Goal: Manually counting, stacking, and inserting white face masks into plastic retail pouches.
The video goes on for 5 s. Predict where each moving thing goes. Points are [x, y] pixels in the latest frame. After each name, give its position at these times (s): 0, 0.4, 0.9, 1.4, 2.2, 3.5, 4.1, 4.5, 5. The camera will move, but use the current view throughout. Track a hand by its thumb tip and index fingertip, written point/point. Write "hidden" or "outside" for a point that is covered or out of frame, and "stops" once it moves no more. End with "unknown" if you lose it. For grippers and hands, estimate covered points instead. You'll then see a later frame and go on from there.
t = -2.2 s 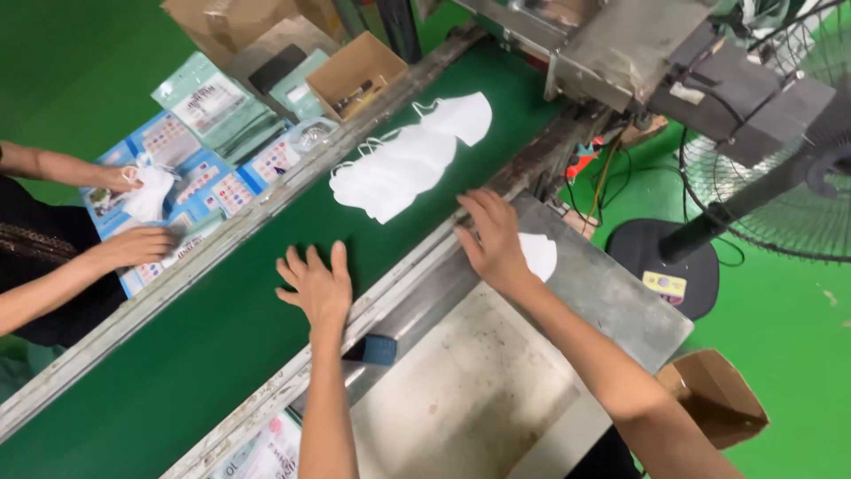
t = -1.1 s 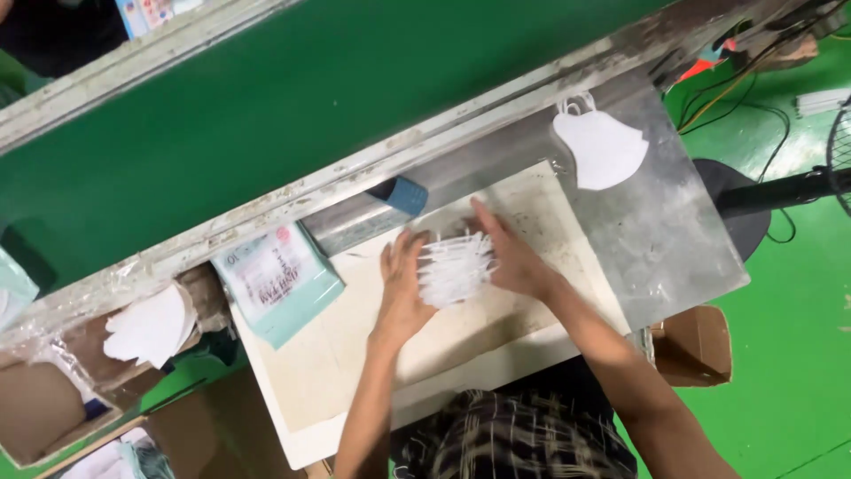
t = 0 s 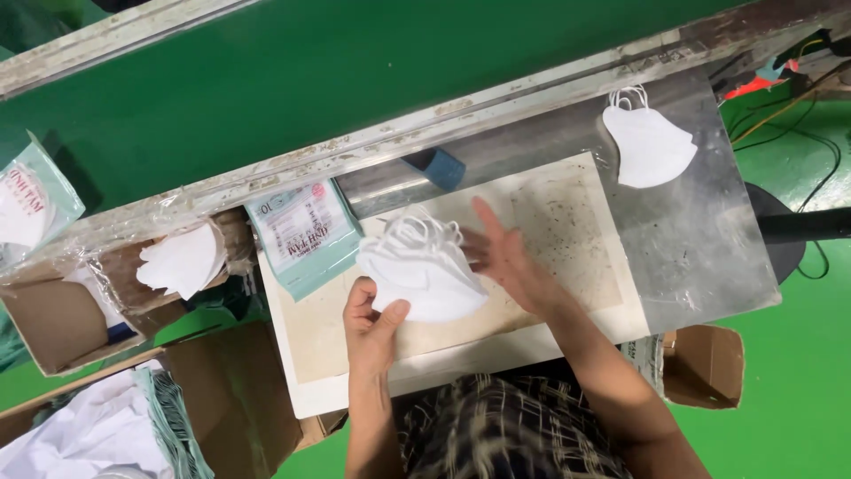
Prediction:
stack of white face masks: [423, 275] [428, 347] [440, 370] [429, 277] [436, 288] [442, 311] [418, 281] [411, 298] [375, 346]
teal plastic retail pouch: [306, 233] [306, 233] [306, 233] [306, 233] [306, 233] [372, 270] [336, 284] [387, 298] [397, 393]
left hand: [402, 306]/[388, 290] [397, 329]/[385, 302] [397, 345]/[390, 310] [420, 312]/[389, 280] [377, 289]/[374, 271] [422, 310]/[418, 311] [411, 300]/[395, 275] [446, 311]/[444, 293] [414, 364]/[418, 356]
right hand: [520, 228]/[480, 200] [527, 216]/[484, 202] [484, 261]/[450, 244] [445, 299]/[454, 225] [448, 270]/[441, 260] [449, 279]/[445, 271] [448, 280]/[438, 246] [457, 296]/[448, 278] [461, 361]/[450, 344]

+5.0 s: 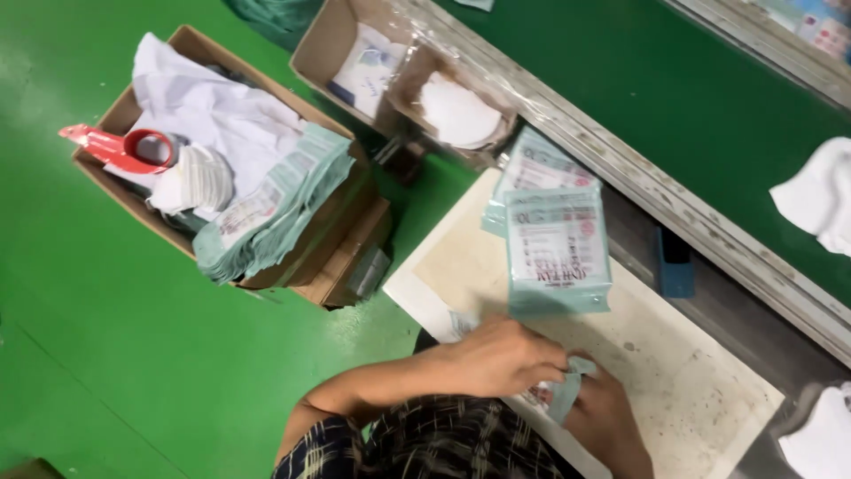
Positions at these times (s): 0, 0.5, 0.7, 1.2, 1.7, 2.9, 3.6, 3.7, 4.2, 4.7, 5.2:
stack of white face masks: [534, 328] [491, 338] [495, 335] [521, 347] [614, 22] outside stops
teal plastic retail pouch: [548, 386] [497, 329] [503, 325] [529, 335] [647, 19] outside stops
stack of white face masks: hidden hidden hidden outside outside outside outside outside outside [848, 421] [681, 370]
teal plastic retail pouch: [558, 249] [558, 249] [558, 249] [558, 249] [558, 249] [574, 215] [589, 210] stops
left hand: [561, 375]/[562, 371] [478, 312]/[483, 298] [474, 305]/[475, 293] [508, 325]/[520, 312] [449, 262]/[433, 233] [536, 243]/[561, 221] [761, 234]/[772, 186] [831, 207]/[816, 153] outside [679, 403]/[759, 334] [594, 376]/[617, 313]
right hand: [543, 395]/[547, 374] [553, 337]/[552, 324] [557, 323]/[557, 321] [546, 336]/[552, 331] [736, 91]/[708, 79] [677, 341]/[682, 336] outside outside outside [700, 388]/[792, 360] [599, 376]/[678, 331]

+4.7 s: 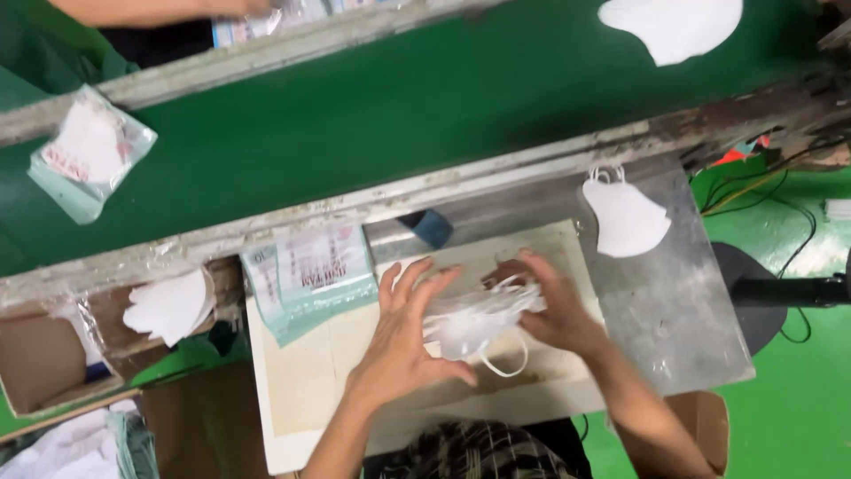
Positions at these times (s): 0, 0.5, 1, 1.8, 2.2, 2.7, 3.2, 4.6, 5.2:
stack of white face masks: [479, 319] [440, 345] outside [408, 350] [418, 355] [432, 346] [419, 360] [430, 329] [415, 380]
teal plastic retail pouch: [326, 270] [326, 270] [326, 270] [326, 270] [326, 270] [345, 315] [340, 316] [350, 337] [418, 371]
left hand: [472, 358]/[452, 270] [461, 365]/[424, 311] [399, 390]/[388, 374] [409, 381]/[398, 361] [428, 367]/[402, 340] [372, 362]/[368, 342] [385, 372]/[384, 363] [409, 359]/[401, 343] [402, 391]/[385, 354]
right hand: [504, 310]/[511, 244] [459, 365]/[464, 282] [484, 342]/[486, 282] [446, 364]/[434, 339] [442, 350]/[430, 336] [453, 322]/[447, 318] [435, 336]/[431, 329] [450, 355]/[443, 336] [451, 367]/[442, 366]

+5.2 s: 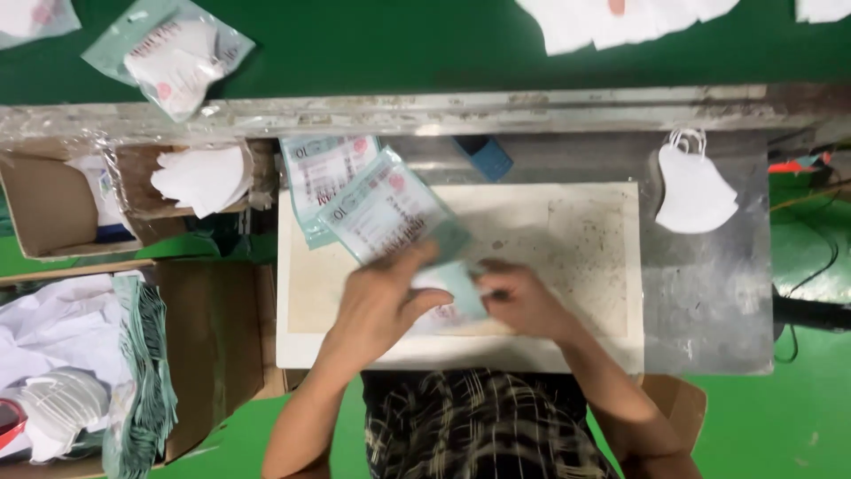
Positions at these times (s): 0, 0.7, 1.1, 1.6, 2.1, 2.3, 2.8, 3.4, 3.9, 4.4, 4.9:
stack of white face masks: [441, 303] [420, 314] [416, 316] [435, 306] outside outside outside hidden hidden hidden hidden
teal plastic retail pouch: [445, 295] [416, 304] [405, 311] [432, 296] outside outside outside hidden hidden hidden hidden
stack of white face masks: hidden outside outside outside outside outside outside outside outside outside [570, 187]
teal plastic retail pouch: [392, 213] [392, 213] [392, 213] [392, 213] [392, 213] [354, 225] [342, 193] stops
left hand: [448, 300]/[436, 261] [365, 290]/[365, 279] [376, 308]/[367, 294] [368, 262]/[378, 266] [268, 218]/[296, 213] [453, 276]/[448, 253] [385, 257]/[382, 251] [545, 294]/[551, 277] [519, 37]/[501, 15] [631, 2]/outside [500, 204]/[509, 157]
right hand: [480, 299]/[471, 295] [451, 269]/[453, 260] [408, 290]/[406, 277] [450, 260]/[450, 226] [473, 235]/[473, 213] [497, 222]/[495, 212] [487, 225]/[486, 219] [478, 228]/[486, 215] [690, 75]/[715, 46] [668, 57]/[679, 35] [564, 212]/[590, 129]

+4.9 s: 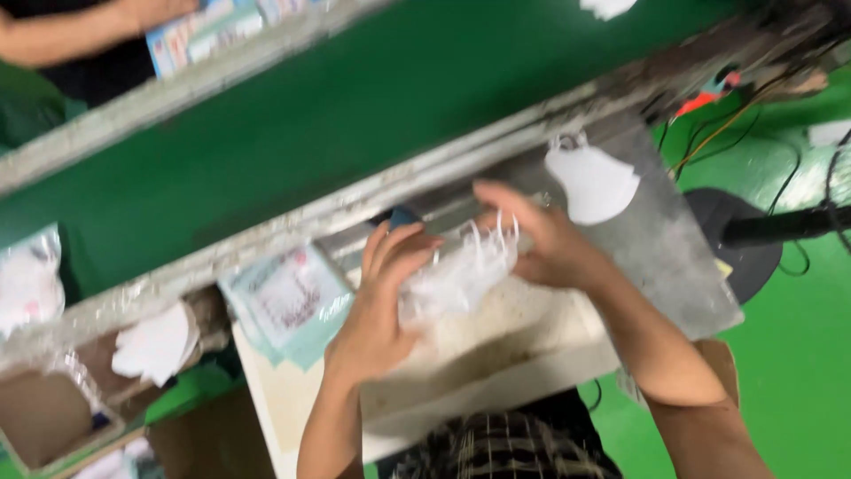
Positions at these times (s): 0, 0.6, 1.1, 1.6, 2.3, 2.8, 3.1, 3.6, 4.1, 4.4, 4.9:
stack of white face masks: [461, 273] [421, 334] [412, 341] outside [412, 348] [398, 358] [397, 349] [401, 344] [387, 369] [398, 379] [333, 388]
teal plastic retail pouch: [298, 301] [298, 301] [298, 301] [298, 301] [298, 301] [298, 301] [298, 301] [316, 322] [327, 325] [355, 350] [299, 360]
left hand: [431, 283]/[421, 241] [452, 347]/[417, 306] [439, 352]/[408, 320] [437, 421]/[425, 397] [428, 372]/[398, 348] [434, 359]/[394, 329] [419, 353]/[400, 334] [353, 360]/[348, 347] [371, 365]/[364, 363] [417, 378]/[413, 370] [381, 367]/[370, 343]
right hand: [497, 262]/[485, 186] [444, 345]/[442, 273] [451, 336]/[441, 266] [512, 269]/[495, 246] [452, 344]/[443, 280] [432, 370]/[423, 284] [436, 335]/[432, 326] [433, 314]/[425, 309] [411, 337]/[407, 330] [431, 336]/[421, 325] [419, 312]/[402, 300]

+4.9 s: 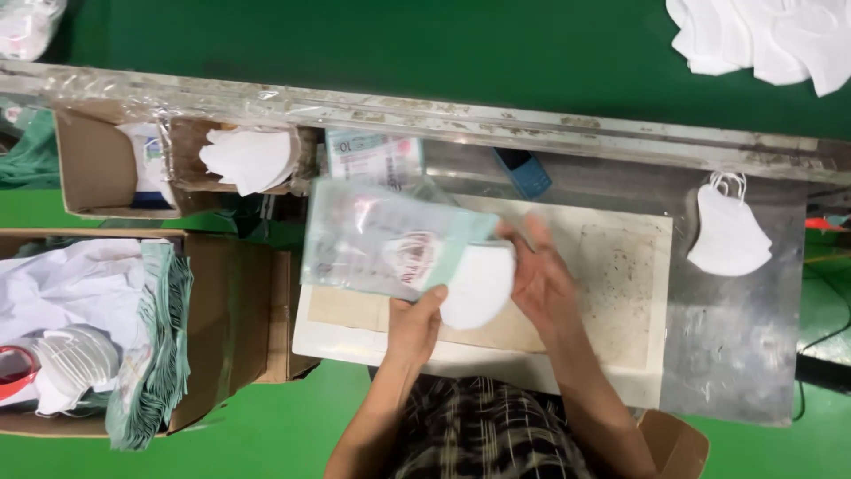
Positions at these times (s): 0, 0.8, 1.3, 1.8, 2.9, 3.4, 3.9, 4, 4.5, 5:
stack of white face masks: [465, 279] [444, 325] [438, 341] [442, 376] outside outside outside outside hidden hidden
teal plastic retail pouch: [392, 242] [438, 319] [458, 311] [449, 362] outside outside outside outside hidden hidden
teal plastic retail pouch: [428, 190] [428, 190] [428, 190] [428, 190] [428, 190] [428, 190] [428, 190] [379, 274] [363, 252] [363, 252]
loose pile of white masks: [249, 157] [249, 157] [249, 157] [249, 157] [249, 157] [249, 157] [249, 157] [249, 157] [231, 158] [242, 156]
left hand: [444, 291]/[438, 265] [468, 358]/[453, 300] [437, 312]/[430, 289] [456, 316]/[456, 306] [497, 255]/[502, 236] [564, 332]/[562, 320] [236, 224]/[187, 209] [242, 211]/[209, 210] [215, 189]/[206, 182] [229, 168]/[234, 160]
right hand: [516, 260]/[505, 242] [508, 304]/[502, 281] [525, 273]/[523, 260] [524, 283]/[523, 271] [533, 247]/[538, 232] [508, 257]/[517, 241] [469, 237]/[465, 222] [387, 221]/[378, 197] [252, 164]/[231, 133] [257, 186]/[228, 131]

